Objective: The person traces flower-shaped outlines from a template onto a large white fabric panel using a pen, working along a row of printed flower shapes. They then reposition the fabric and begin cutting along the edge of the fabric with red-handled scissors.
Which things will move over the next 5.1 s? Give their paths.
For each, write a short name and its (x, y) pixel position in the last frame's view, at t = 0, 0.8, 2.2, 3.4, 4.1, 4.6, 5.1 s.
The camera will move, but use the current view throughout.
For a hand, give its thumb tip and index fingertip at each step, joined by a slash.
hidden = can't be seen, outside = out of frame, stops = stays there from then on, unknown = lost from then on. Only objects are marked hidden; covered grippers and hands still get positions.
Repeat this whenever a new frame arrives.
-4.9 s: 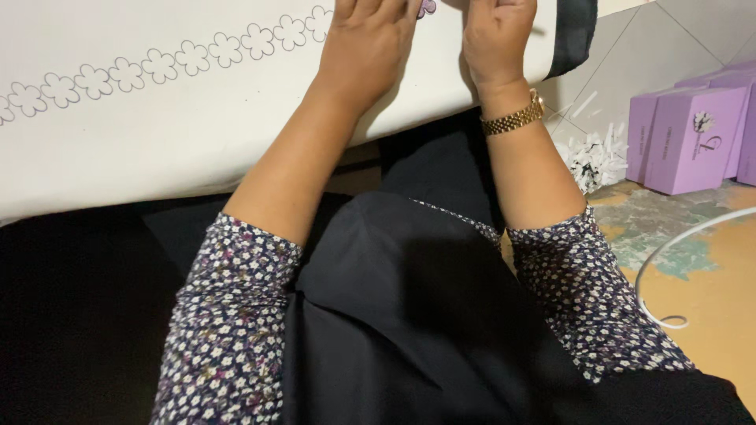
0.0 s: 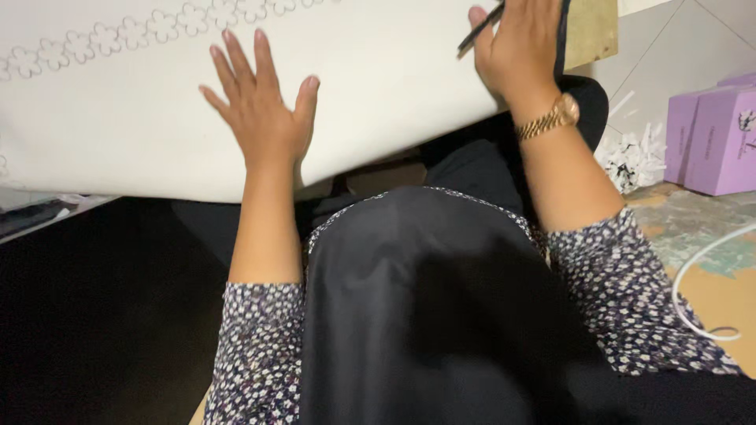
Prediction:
black pen: hidden (456, 14) (467, 4) outside outside outside outside
left hand: (316, 81)/(258, 36) (434, 21)/outside (426, 52)/outside (420, 50)/outside (425, 51)/outside (424, 50)/outside (424, 51)/outside

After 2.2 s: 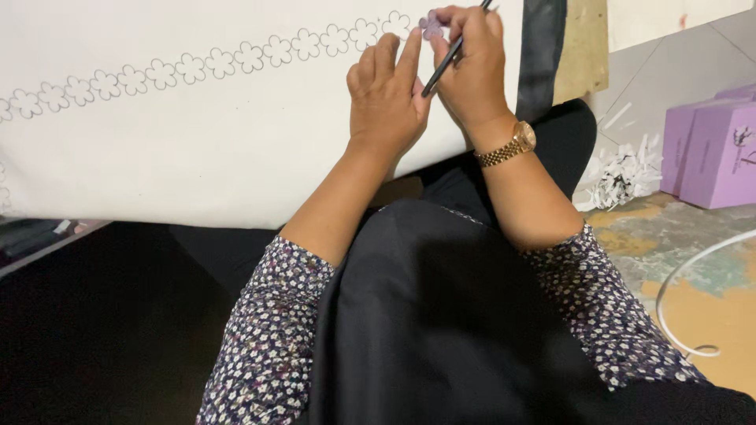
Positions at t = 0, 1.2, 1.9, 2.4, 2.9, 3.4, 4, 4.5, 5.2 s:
purple flower template: (431, 26) (420, 19) (418, 16) (419, 19) (417, 21) (416, 21) (416, 21) (418, 22) (422, 22)
black pen: (455, 48) (452, 36) (451, 33) (452, 36) (455, 40) (452, 39) (449, 39) (473, 42) outside
left hand: (417, 89)/(414, 30) (411, 86)/(407, 26) (416, 88)/(414, 30) (415, 86)/(409, 33) (415, 86)/(409, 32) (418, 87)/(408, 33) (413, 87)/(407, 33) (432, 94)/(420, 30) (446, 96)/(424, 33)
right hand: (434, 39)/(449, 27) (425, 27)/(445, 24) (426, 24)/(446, 22) (426, 27)/(447, 27) (430, 33)/(443, 23) (425, 32)/(442, 27) (422, 33)/(441, 27) (462, 18)/(463, 15) outside

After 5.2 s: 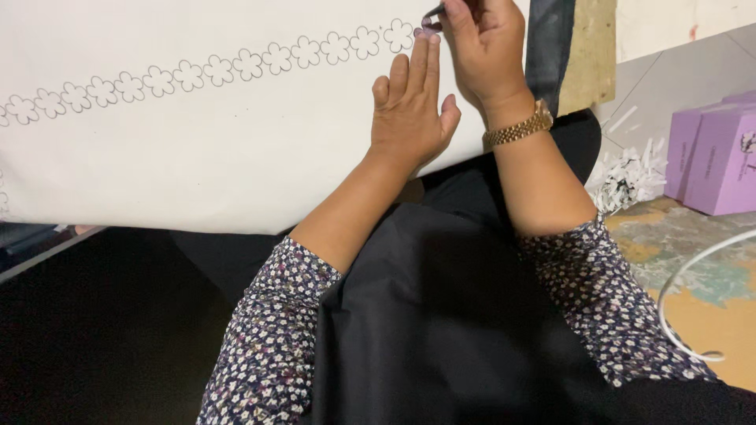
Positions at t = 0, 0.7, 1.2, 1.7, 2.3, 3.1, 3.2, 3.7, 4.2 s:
black pen: (455, 6) (454, 10) (450, 13) (449, 13) (448, 12) (471, 9) (469, 15) (466, 13) (473, 14)
left hand: (450, 103)/(428, 39) (449, 104)/(429, 42) (450, 101)/(429, 40) (453, 100)/(431, 41) (453, 99)/(431, 37) (451, 98)/(431, 33) (447, 93)/(432, 33) (428, 49)/(433, 37) (435, 37)/(434, 33)
right hand: (451, 2)/(447, 6) (441, 10)/(444, 12) (434, 17)/(435, 20) (433, 16)/(435, 17) (441, 7)/(443, 9) (451, 12)/(454, 15) (452, 15)/(454, 16) (452, 13)/(457, 17) (458, 15)/(460, 18)

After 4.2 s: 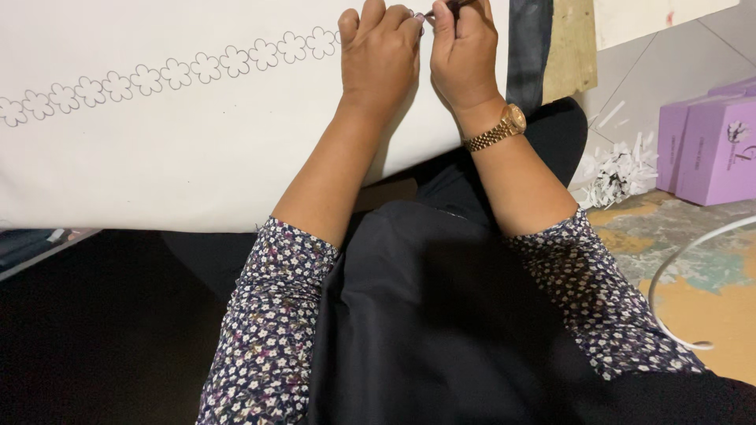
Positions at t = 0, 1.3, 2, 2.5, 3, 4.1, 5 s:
black pen: (454, 5) (465, 14) (460, 17) (460, 14) (426, 25) (444, 24) (415, 25)
left hand: (418, 29)/(417, 25) (420, 27)/(416, 22) (413, 29)/(416, 22) (412, 31)/(416, 22) (408, 28)/(415, 24) (408, 28)/(423, 17) (448, 90)/(414, 57)
right hand: (439, 6)/(441, 9) (438, 19)/(440, 19) (433, 24)/(436, 25) (425, 26)/(426, 23) (427, 21)/(429, 22) (418, 32)/(420, 31) (420, 5)/(414, 20)

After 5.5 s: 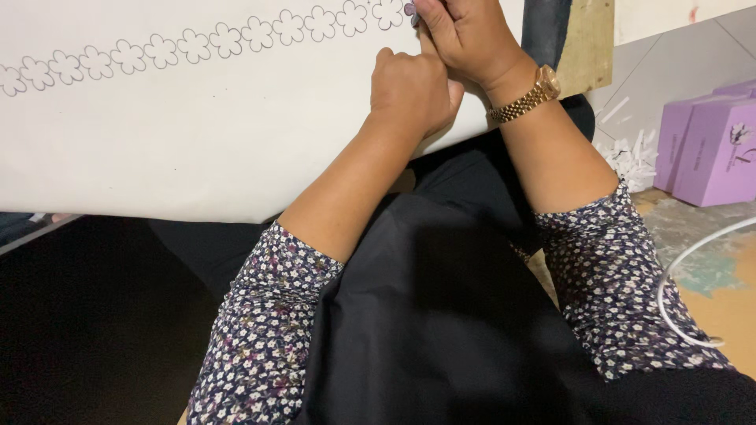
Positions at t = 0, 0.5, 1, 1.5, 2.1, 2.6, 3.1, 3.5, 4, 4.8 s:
purple flower template: (413, 11) (412, 11) (412, 8) (411, 10) (412, 11) (410, 8) (413, 4) (415, 3) (440, 8) (445, 7)
black pen: (417, 18) (417, 8) (417, 6) (415, 11) (409, 6) outside outside (492, 14) (467, 32) (473, 30)
left hand: (449, 86)/(421, 65) (444, 83)/(419, 62) (442, 86)/(411, 11) (442, 86)/(411, 12) (443, 86)/(409, 13) (441, 86)/(409, 8) (437, 83)/outside (430, 67)/outside (433, 65)/(421, 3) (437, 63)/(429, 9)
right hand: (423, 1)/(419, 10) outside outside outside outside outside outside/(447, 2) outside (459, 19)/(466, 3) (460, 18)/(470, 6)

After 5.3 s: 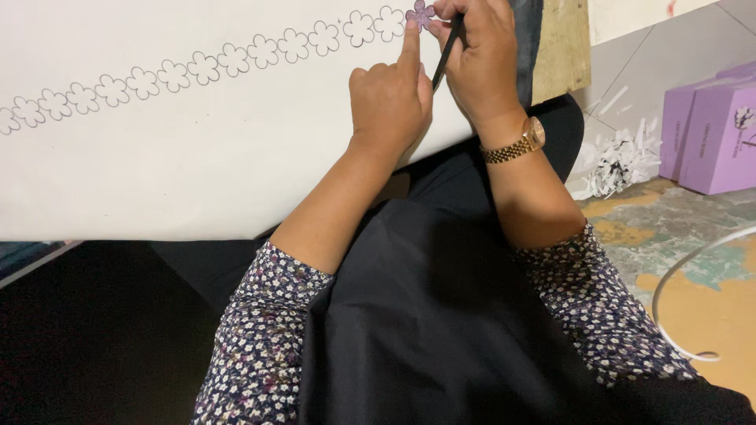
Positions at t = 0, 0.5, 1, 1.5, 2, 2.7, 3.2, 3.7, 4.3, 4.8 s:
black pen: (451, 39) (448, 41) (446, 41) (541, 2) (435, 10) (424, 12) (424, 10) (426, 6) (434, 8) (436, 7)
left hand: (420, 72)/(408, 21) (422, 73)/(410, 21) (420, 71)/(414, 18) (430, 77)/(421, 21) (446, 86)/(421, 27) (450, 95)/(424, 32) (449, 95)/(425, 28) (445, 94)/(421, 21) (445, 88)/(422, 20) (423, 29)/(420, 31)
right hand: (430, 23)/(448, 14) (438, 23)/(445, 19) (439, 26)/(439, 22) outside outside/(427, 5) (424, 3)/(422, 7) outside outside outside/(437, 1) outside/(440, 3)

